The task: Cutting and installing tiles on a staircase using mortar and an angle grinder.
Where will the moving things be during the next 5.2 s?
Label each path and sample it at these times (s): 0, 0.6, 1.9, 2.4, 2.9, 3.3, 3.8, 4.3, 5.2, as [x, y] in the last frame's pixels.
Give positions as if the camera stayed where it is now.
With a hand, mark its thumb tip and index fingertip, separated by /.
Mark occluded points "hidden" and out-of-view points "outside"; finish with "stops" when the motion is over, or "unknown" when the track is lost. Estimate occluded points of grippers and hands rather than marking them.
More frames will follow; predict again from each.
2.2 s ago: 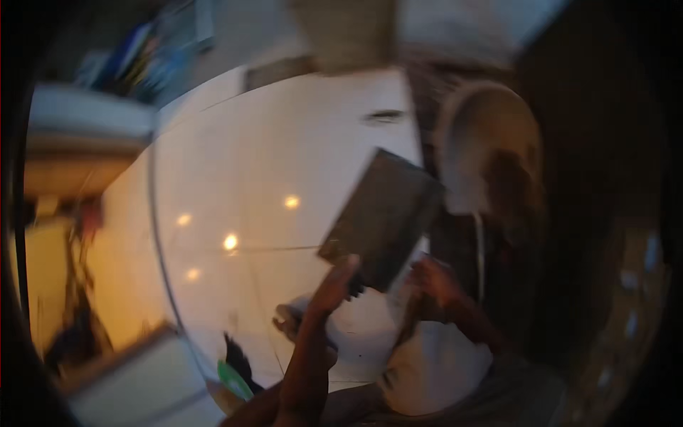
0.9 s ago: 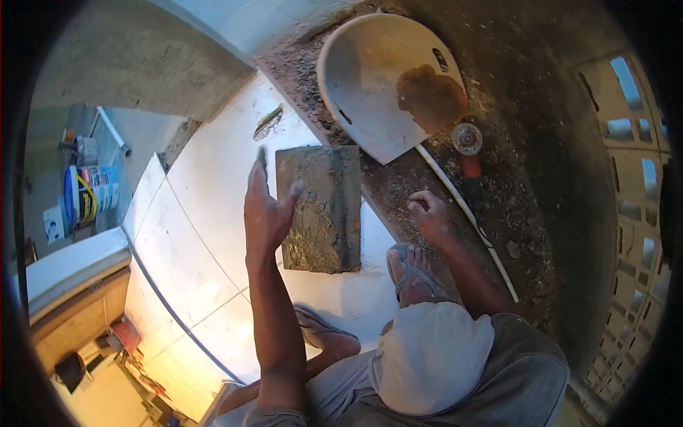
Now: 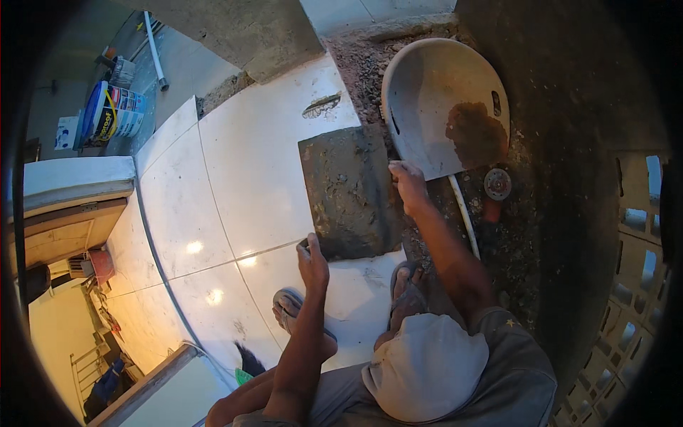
left hand: [309, 235]/[308, 240] [312, 184]/[284, 174] [385, 121]/[346, 94] [384, 117]/[348, 87] [357, 116]/[326, 90] [370, 123]/[332, 97] [422, 140]/[389, 94] [433, 199]/[415, 146] [335, 183]/[336, 161]
right hand: [392, 165]/[389, 164] [396, 131]/[397, 130] [373, 74]/[356, 86] [375, 80]/[356, 86] [401, 77]/[377, 77] [389, 76]/[368, 85] [419, 102]/[396, 103] [446, 121]/[421, 116] [441, 195]/[444, 191]

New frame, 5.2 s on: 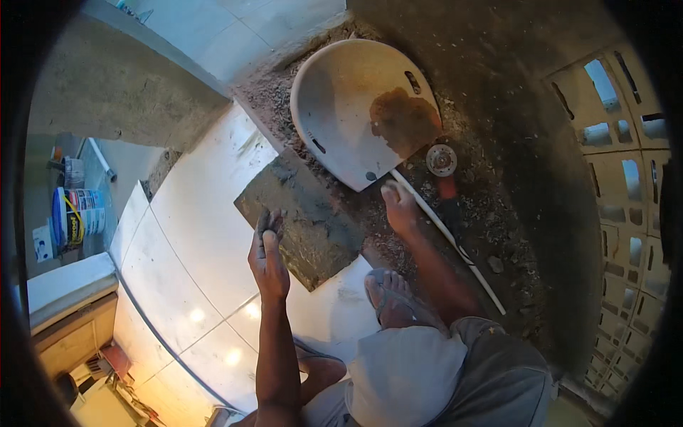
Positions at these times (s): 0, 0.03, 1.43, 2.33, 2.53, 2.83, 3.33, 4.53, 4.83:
orange angle grinder: [446, 186] [446, 186] [445, 187] [412, 198] [403, 210] [408, 208] [416, 204] [423, 250] [422, 255]
left hand: [263, 231]/[263, 206] [266, 231]/[265, 208] [384, 241]/[371, 221] [379, 218]/[393, 217] [371, 230]/[395, 224] [397, 224]/[393, 233] [424, 224]/[409, 229] [315, 292]/[281, 264] [317, 291]/[282, 263]
right hand: [386, 193]/[389, 187] [387, 190]/[389, 182] [445, 198]/[433, 196] [428, 197]/[406, 196] [430, 204]/[414, 199] [427, 201]/[401, 199] [437, 193]/[412, 195] [415, 266]/[418, 246] [415, 276]/[418, 255]

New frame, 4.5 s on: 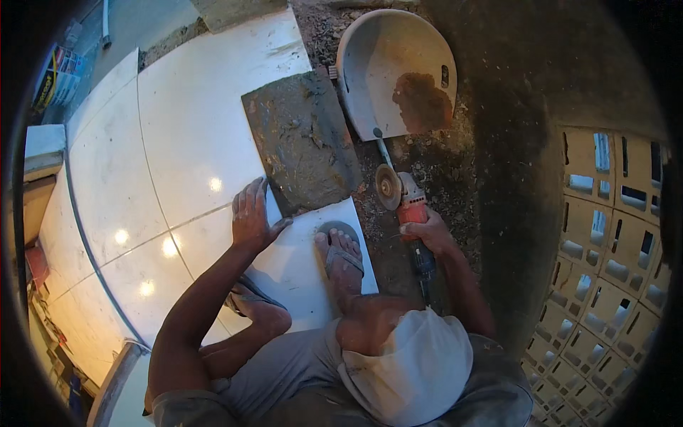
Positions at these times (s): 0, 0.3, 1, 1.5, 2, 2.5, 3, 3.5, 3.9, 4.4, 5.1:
orange angle grinder: [412, 215] [408, 220] [404, 229] [405, 227] [405, 228] [405, 229] [405, 229] [403, 229] [403, 229] [403, 224] [400, 220]
right hand: [402, 226]/[406, 211] [398, 237]/[402, 220] [394, 245]/[399, 228] [395, 244]/[399, 228] [395, 245]/[399, 230] [395, 246]/[400, 230] [394, 246]/[399, 228] [393, 246]/[398, 229] [393, 244]/[399, 228] [392, 240]/[397, 224] [389, 235]/[396, 218]

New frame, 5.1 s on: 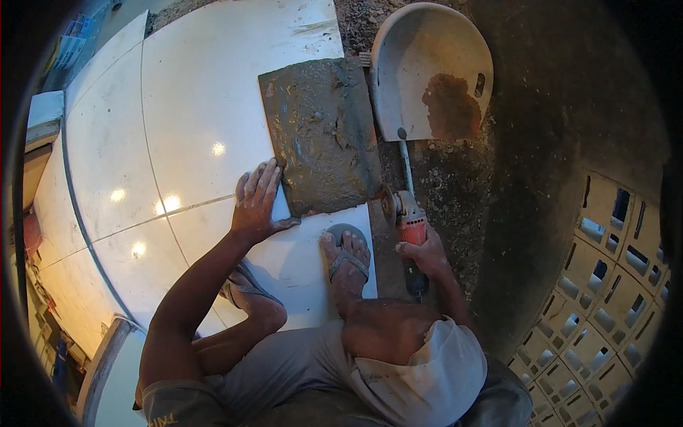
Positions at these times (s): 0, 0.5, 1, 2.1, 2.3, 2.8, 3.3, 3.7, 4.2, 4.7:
orange angle grinder: [412, 232] [413, 227] [411, 222] [414, 214] [414, 211] [413, 209] [415, 204] [414, 206] [416, 221] [415, 218]
right hand: [399, 246]/[407, 228] [398, 243]/[407, 224] [398, 239]/[406, 218] [400, 230]/[407, 210] [400, 226]/[406, 206] [400, 224]/[407, 205] [400, 220]/[407, 201] [401, 222]/[408, 201] [401, 237]/[410, 214] [400, 234]/[409, 212]

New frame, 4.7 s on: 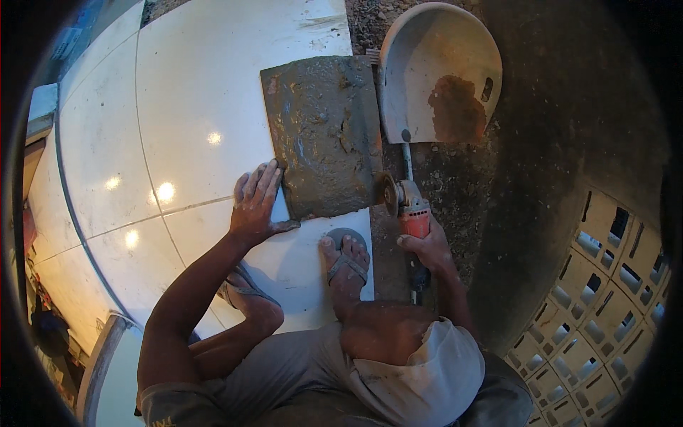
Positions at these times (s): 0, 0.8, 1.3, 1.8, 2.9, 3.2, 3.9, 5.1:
orange angle grinder: [416, 223] [415, 214] [415, 211] [416, 203] [415, 196] [414, 196] [413, 191] [414, 188]
right hand: [401, 240]/[410, 217] [400, 232]/[409, 209] [400, 228]/[410, 208] [400, 219]/[408, 199] [398, 211]/[408, 192] [398, 211]/[407, 192] [396, 205]/[407, 188] [398, 201]/[407, 184]

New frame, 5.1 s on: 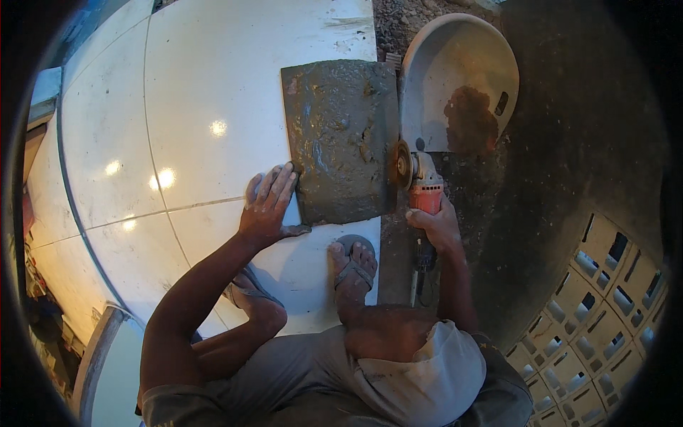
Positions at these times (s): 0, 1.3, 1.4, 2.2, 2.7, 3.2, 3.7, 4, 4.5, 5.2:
orange angle grinder: [427, 199] [425, 188] [425, 187] [428, 176] [427, 171] [427, 166] [429, 161] [428, 159] [428, 154] [424, 148]
left hand: [304, 229]/[293, 176] [305, 230]/[293, 176] [305, 230]/[293, 176] [305, 231]/[293, 177] [302, 233]/[293, 178] [295, 213]/[293, 179] [306, 231]/[295, 180] [305, 233]/[295, 179] [305, 231]/[295, 182] [301, 226]/[293, 183]
right hand: [410, 211]/[420, 194] [410, 201]/[417, 186] [410, 201]/[417, 186] [412, 189]/[420, 173] [411, 182]/[420, 170] [411, 179]/[419, 163] [415, 171]/[423, 157] [414, 170]/[422, 156] [412, 166]/[420, 152] [411, 160]/[419, 144]

